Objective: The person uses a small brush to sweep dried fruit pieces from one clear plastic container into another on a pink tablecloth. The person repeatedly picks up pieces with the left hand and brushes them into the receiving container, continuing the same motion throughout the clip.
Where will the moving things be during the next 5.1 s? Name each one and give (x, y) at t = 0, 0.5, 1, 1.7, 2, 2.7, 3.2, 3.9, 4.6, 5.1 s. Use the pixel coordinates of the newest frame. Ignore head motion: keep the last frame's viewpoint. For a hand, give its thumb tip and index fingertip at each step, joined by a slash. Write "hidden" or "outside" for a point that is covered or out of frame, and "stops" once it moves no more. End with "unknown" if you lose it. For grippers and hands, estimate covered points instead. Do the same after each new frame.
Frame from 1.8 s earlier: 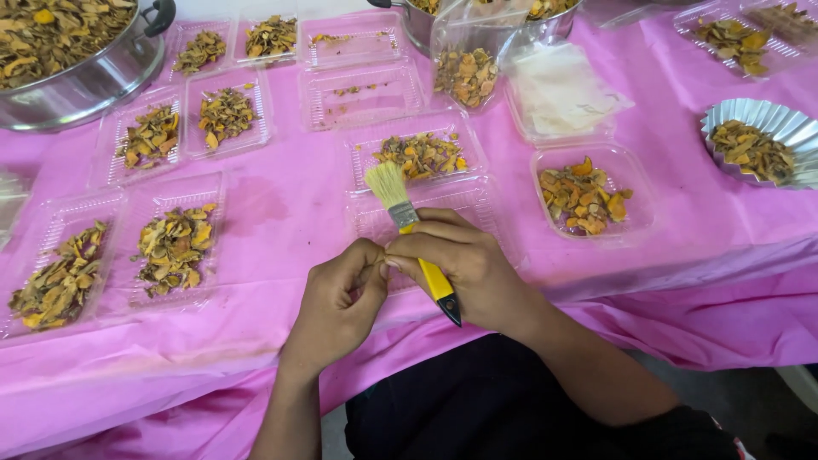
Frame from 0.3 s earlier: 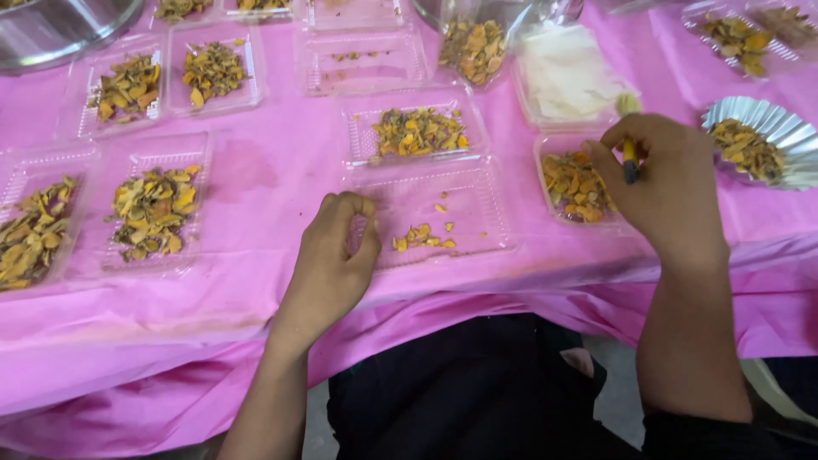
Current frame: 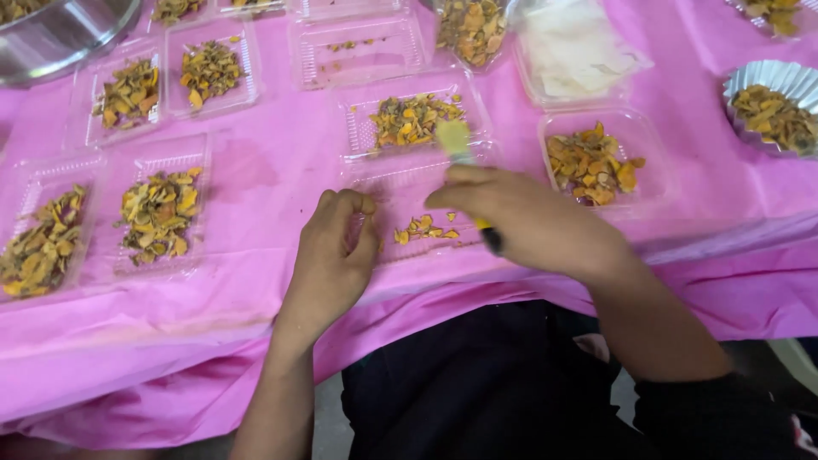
yellow-handled brush: (469, 185) (443, 190) (442, 192) (410, 208) (463, 209) (446, 296) (409, 236) (451, 276) (427, 228) (660, 147)
small dried orange fruit piece: hidden hidden hidden (378, 228) (375, 224) (374, 226) (370, 239) (358, 228) (392, 239) hidden
left hand: (368, 228)/(374, 218) (382, 233)/(386, 227) (389, 236)/(394, 235) (376, 239)/(377, 247) (370, 238)/(365, 248) (369, 237)/(368, 249) (368, 244)/(370, 256) (362, 233)/(364, 245) (392, 249)/(400, 247) (373, 230)/(377, 228)
right hand: (504, 222)/(429, 204) (430, 231)/(424, 224) (433, 232)/(423, 225) (382, 234)/(390, 228) (432, 228)/(423, 230) (433, 285)/(416, 293) (381, 245)/(365, 240) (444, 273)/(430, 241) (404, 244)/(393, 231) (628, 127)/(617, 129)

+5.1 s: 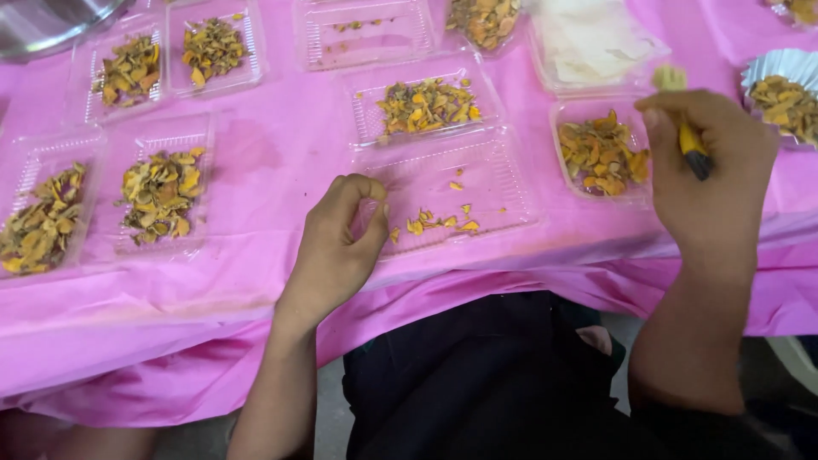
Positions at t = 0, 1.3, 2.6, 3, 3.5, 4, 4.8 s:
yellow-handled brush: (684, 125) (430, 184) (473, 237) (455, 263) (471, 226) (427, 219) (473, 246)
small dried orange fruit piece: hidden hidden (381, 199) (377, 205) (387, 211) (388, 222) (378, 214)
left hand: (380, 209)/(384, 207) (384, 211)/(390, 214) (372, 208)/(376, 222) (374, 208)/(381, 222) (378, 213)/(386, 229) (383, 224)/(394, 242) (374, 218)/(364, 245)
right hand: (651, 103)/(637, 107) (472, 214)/(419, 226) (465, 247)/(455, 215) (454, 272)/(450, 251) (458, 243)/(427, 243) (404, 222)/(393, 224) (462, 245)/(440, 228)

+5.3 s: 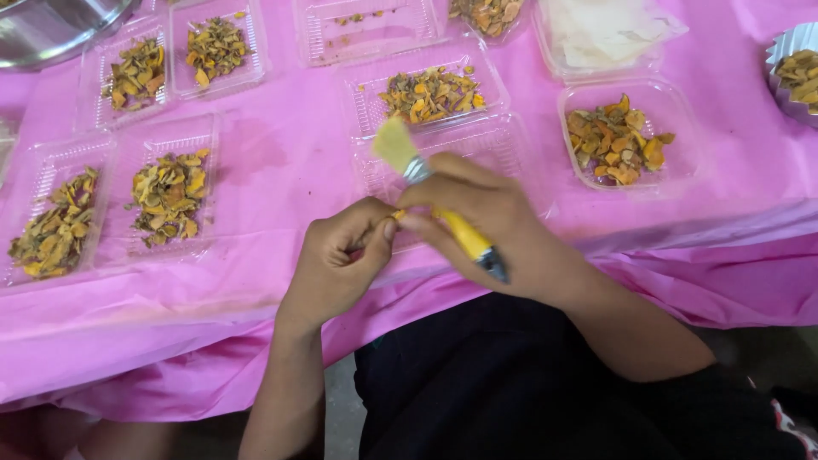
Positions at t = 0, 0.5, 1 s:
yellow-handled brush: (438, 201) (683, 80) (609, 139)
left hand: (391, 225)/(395, 241) (382, 229)/(406, 204) (386, 230)/(411, 218)
right hand: (411, 214)/(403, 201) (635, 70)/(632, 89) (582, 131)/(566, 137)

